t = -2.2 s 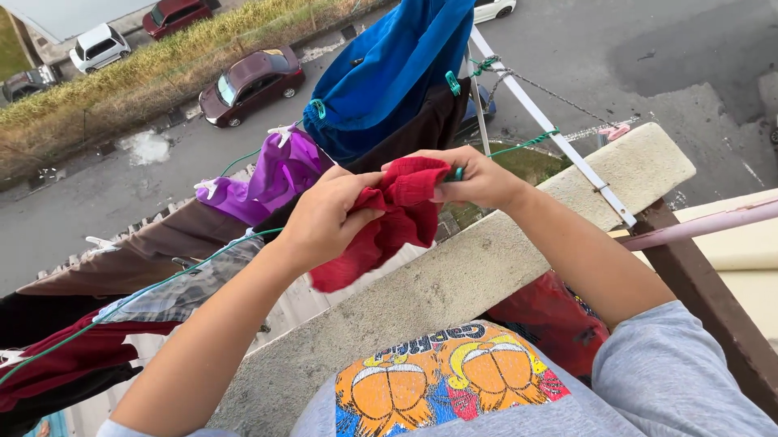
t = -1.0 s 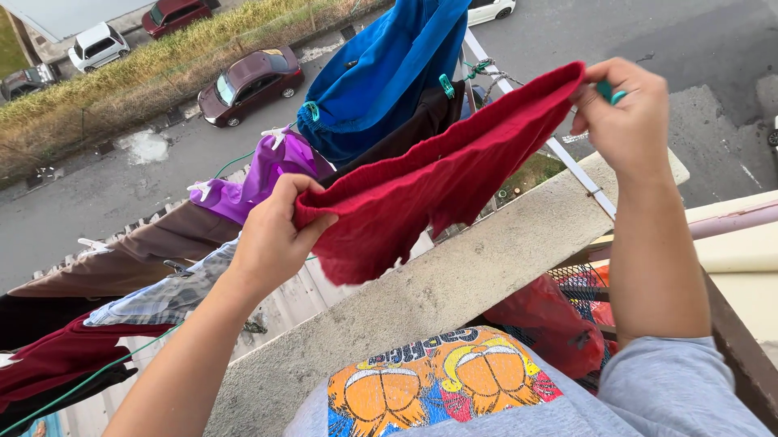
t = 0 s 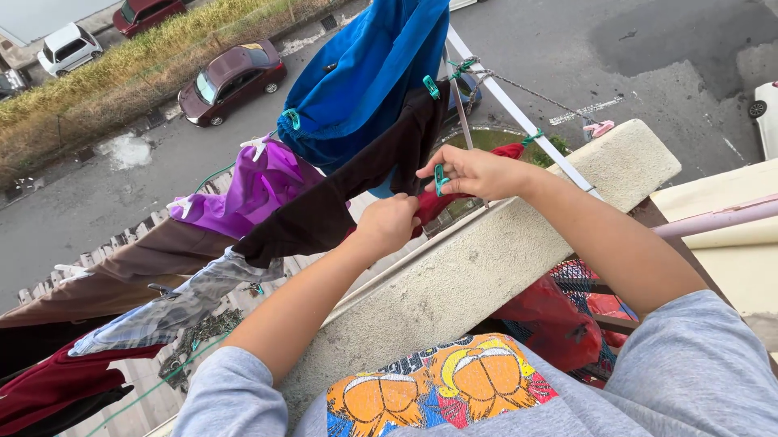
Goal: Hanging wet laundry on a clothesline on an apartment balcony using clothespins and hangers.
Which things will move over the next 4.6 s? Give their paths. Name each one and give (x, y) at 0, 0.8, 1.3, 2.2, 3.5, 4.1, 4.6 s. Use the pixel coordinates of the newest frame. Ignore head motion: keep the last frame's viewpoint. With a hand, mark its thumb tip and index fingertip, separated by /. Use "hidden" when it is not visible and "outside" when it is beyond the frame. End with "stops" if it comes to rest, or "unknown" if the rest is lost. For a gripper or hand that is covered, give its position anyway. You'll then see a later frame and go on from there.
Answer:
red garment: (444, 194) (464, 188) stops
teal clothespin: (440, 180) (436, 197) stops
left hand: (417, 220)/(411, 216) (450, 270)/(449, 237) outside outside outside outside outside
right hand: (441, 189)/(430, 175) (579, 302)/(584, 268) outside outside outside outside outside

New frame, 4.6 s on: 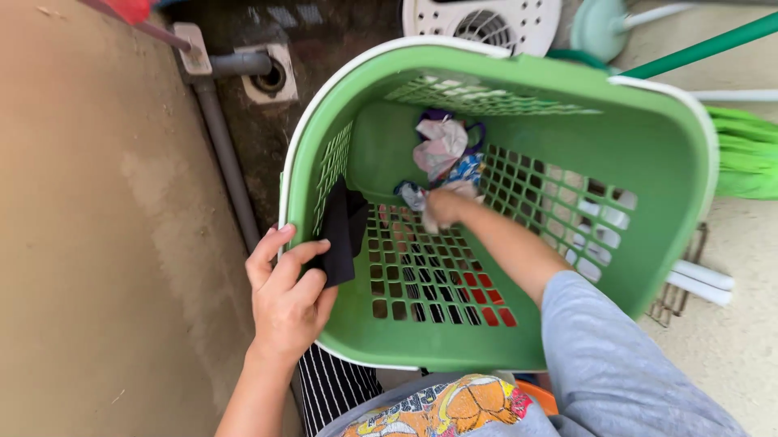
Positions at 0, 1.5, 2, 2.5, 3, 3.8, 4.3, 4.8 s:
pale pink underwear: (447, 204) outside outside outside outside hidden hidden outside
small black garment: (340, 231) outside outside outside outside hidden hidden outside
green laundry basket: (492, 206) outside outside outside outside outside hidden hidden
left hand: (333, 281)/(318, 285) outside outside outside outside unknown
right hand: (443, 221)/(441, 217) outside outside outside outside unknown

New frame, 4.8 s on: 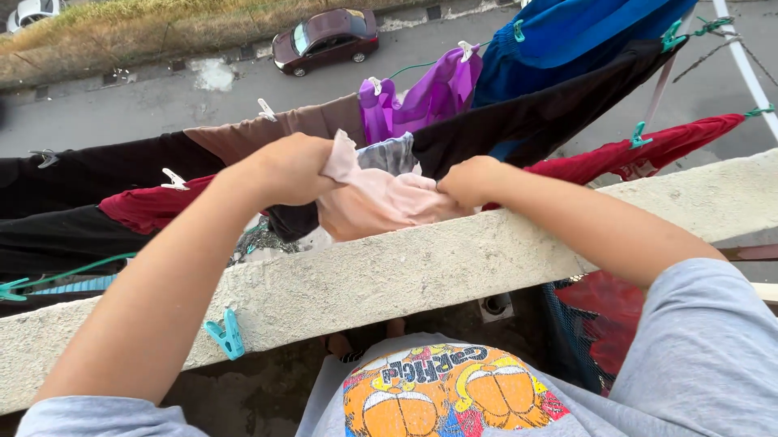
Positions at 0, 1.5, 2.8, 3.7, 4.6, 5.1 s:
pale pink underwear: (383, 197) (376, 180) (386, 220) stops
small black garment: (292, 220) (206, 212) (248, 222) (227, 214) (218, 243) (229, 228)
left hand: (340, 182)/(343, 168) (196, 184)/(208, 174) (287, 192)/(295, 162) (138, 159)/(130, 165) (160, 271)/(163, 243) (186, 234)/(176, 188)
right hand: (464, 205)/(454, 198) (527, 144)/(514, 124) (470, 175)/(460, 149) (235, 179)/(249, 189) (242, 232)/(246, 223) (255, 209)/(257, 182)

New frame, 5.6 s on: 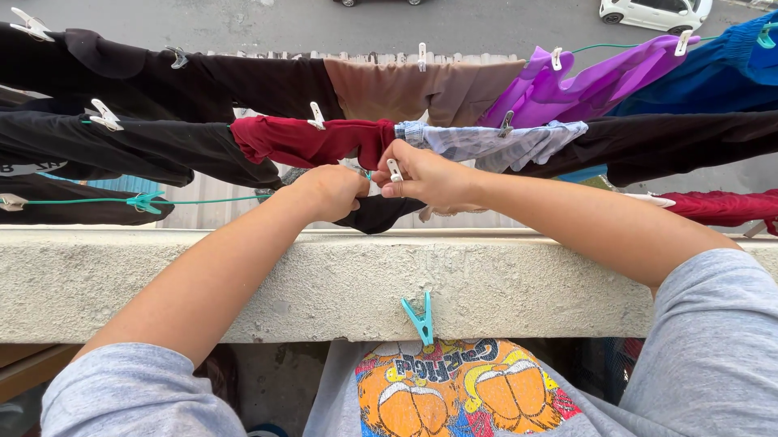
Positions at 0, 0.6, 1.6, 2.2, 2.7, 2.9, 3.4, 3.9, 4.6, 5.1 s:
pale pink underwear: (468, 211) (468, 211) (505, 196) (542, 207) (702, 245) (702, 245) hidden hidden hidden hidden
small black garment: (374, 212) (369, 205) (337, 200) (337, 200) (337, 200) hidden hidden hidden hidden hidden
white clothespin: (394, 171) (397, 191) (397, 191) (397, 191) (397, 191) (397, 191) hidden hidden hidden hidden
turquoise clothespin: (421, 319) (421, 319) (619, 196) (588, 190) (631, 207) (631, 207) hidden hidden hidden hidden
left hand: (353, 209)/(357, 201) (356, 196)/(359, 189) (505, 214)/(508, 200) (554, 218)/(544, 207) (650, 296)/(683, 257) (607, 390)/(649, 361) outside outside outside outside
right hand: (382, 190)/(384, 175) (389, 211)/(382, 150) (620, 204)/(614, 170) (586, 209)/(597, 187) (740, 294)/outside (762, 424)/outside outside outside (474, 436)/(497, 421) outside/(492, 431)

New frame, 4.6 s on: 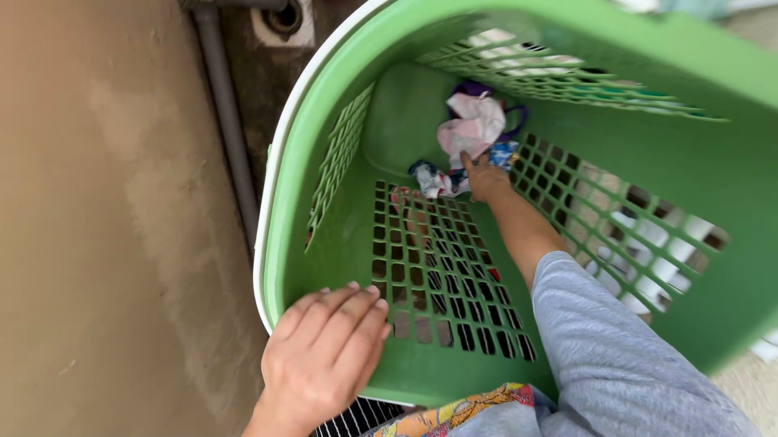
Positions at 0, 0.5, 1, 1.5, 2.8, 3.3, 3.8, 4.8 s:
green laundry basket: (511, 194) (556, 208) (528, 431) stops
blue and white checkered garment: (501, 155) (502, 208) (504, 358) outside outside hidden hidden outside
bunch of white, pink and red small garments: (468, 134) (460, 154) (463, 342) outside outside outside outside outside
left hand: (379, 316)/(378, 299) (389, 297)/(384, 281) (437, 398)/(507, 381) outside outside unknown
right hand: (469, 201)/(462, 150) (469, 188)/(465, 176) (522, 397)/(526, 375) outside unknown

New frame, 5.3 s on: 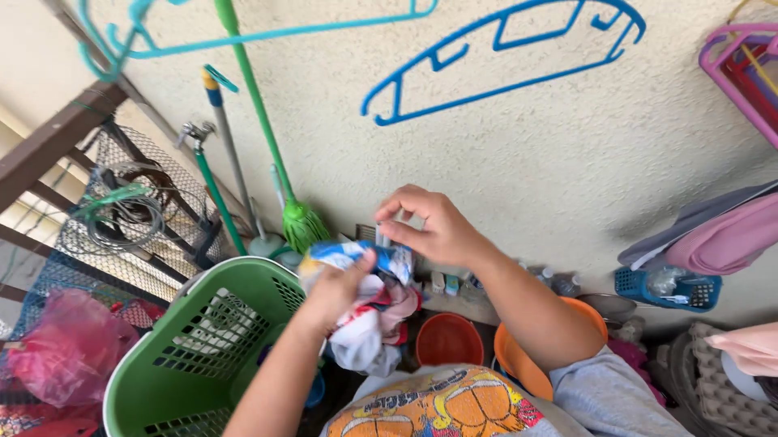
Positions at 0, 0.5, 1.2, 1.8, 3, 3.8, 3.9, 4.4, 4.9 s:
blue and white checkered garment: (356, 260) (437, 239) (231, 258) (143, 284) (170, 279) (257, 294) (258, 288) (224, 304) (226, 292)
bunch of white, pink and red small garments: (371, 325) (396, 310) (240, 348) (170, 361) (201, 357) (247, 378) (254, 378) (225, 375) (229, 379)
turquoise plastic hanger: (274, 18) (274, 18) (274, 18) outside (347, 271) (308, 291) (310, 283) (309, 289) (304, 268)
left hand: (373, 254)/(377, 256) (429, 263)/(434, 247) (216, 260)/(237, 252) (124, 285)/(148, 279) (163, 292)/(173, 268) (247, 304)/(269, 298) (231, 292)/(253, 290) (137, 308)/(168, 293) (146, 324)/(167, 312)
right hand: (383, 222)/(386, 218) (476, 216)/(469, 216) (233, 100)/(220, 64) outside (404, 282)/(401, 294) (345, 297)/(347, 310) (349, 289)/(351, 303) (354, 291)/(355, 300) (349, 275)/(349, 284)

